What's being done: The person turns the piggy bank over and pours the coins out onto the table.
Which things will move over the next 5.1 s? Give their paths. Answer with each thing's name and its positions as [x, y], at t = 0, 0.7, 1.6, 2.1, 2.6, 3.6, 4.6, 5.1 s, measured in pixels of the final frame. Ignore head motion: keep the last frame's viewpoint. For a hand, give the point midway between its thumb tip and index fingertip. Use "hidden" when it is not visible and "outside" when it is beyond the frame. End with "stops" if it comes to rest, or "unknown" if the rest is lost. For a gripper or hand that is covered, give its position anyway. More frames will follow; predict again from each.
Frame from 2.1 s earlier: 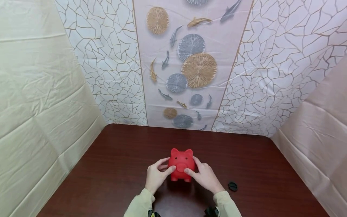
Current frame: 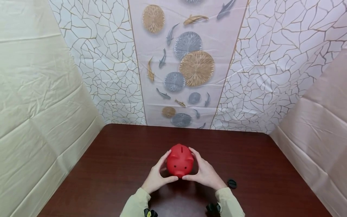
red piggy bank: [180, 160] [179, 156] [178, 157] [177, 158] [177, 156] [179, 160] [185, 170] [185, 171]
right hand: [188, 160] [188, 158] [190, 159] [188, 160] [188, 159] [189, 159] [194, 164] [197, 165]

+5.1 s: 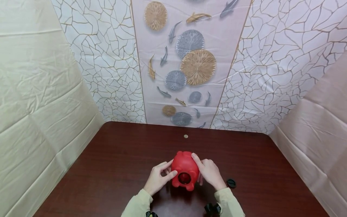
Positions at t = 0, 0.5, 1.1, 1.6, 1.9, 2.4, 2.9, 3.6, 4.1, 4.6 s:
red piggy bank: [185, 170] [185, 170] [181, 165] [179, 160] [177, 157] [175, 154] [175, 156] [177, 155] [177, 159] [181, 160]
left hand: [180, 165] [178, 163] [177, 162] [176, 161] [175, 160] [172, 159] [169, 160] [172, 161] stops
right hand: [197, 165] [194, 165] [190, 162] [188, 161] [187, 160] [185, 157] [187, 161] [188, 158] [186, 157] [191, 157]

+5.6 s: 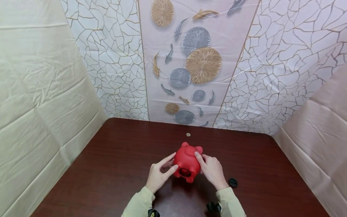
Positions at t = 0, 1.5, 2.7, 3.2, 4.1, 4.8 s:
red piggy bank: [188, 162] [185, 143] [185, 145] [182, 151] [182, 169] [182, 163]
left hand: [180, 159] [182, 149] [183, 151] [180, 151] [180, 158] [179, 154]
right hand: [200, 158] [195, 149] [195, 151] [191, 152] [193, 158] [192, 155]

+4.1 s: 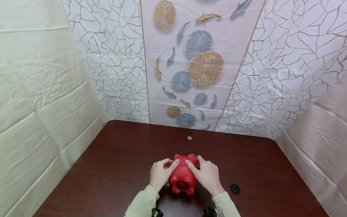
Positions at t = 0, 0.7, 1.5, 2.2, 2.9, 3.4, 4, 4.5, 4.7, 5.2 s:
red piggy bank: [183, 174] [183, 167] [185, 158] [187, 152] [186, 149] [187, 149] [187, 150] [187, 152] [186, 154] [184, 162]
left hand: [182, 162] [180, 158] [184, 156] [186, 157] [184, 157] stops
right hand: [194, 162] [193, 160] [194, 158] [196, 155] [197, 155] [197, 156] [198, 156] [197, 158] [195, 157] [193, 157]

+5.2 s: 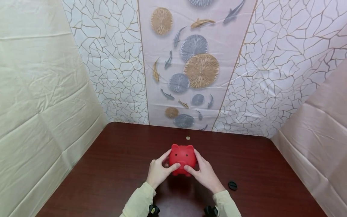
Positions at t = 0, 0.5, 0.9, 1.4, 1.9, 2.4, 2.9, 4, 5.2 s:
red piggy bank: [182, 160] [182, 162] [182, 164] [183, 172] [183, 176] [184, 164] [182, 155] [183, 149] [184, 151]
left hand: [180, 155] [180, 156] [180, 157] [181, 161] [181, 163] [180, 158] [180, 156] [180, 154] [182, 152]
right hand: [191, 155] [191, 157] [191, 157] [192, 165] [192, 167] [192, 159] [191, 157] [194, 154] [192, 153]

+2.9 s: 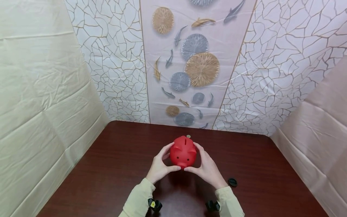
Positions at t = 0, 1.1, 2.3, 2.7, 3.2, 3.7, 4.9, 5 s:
red piggy bank: [183, 152] [185, 146] [185, 148] [185, 153] [183, 161] [182, 164] [182, 156] [181, 154]

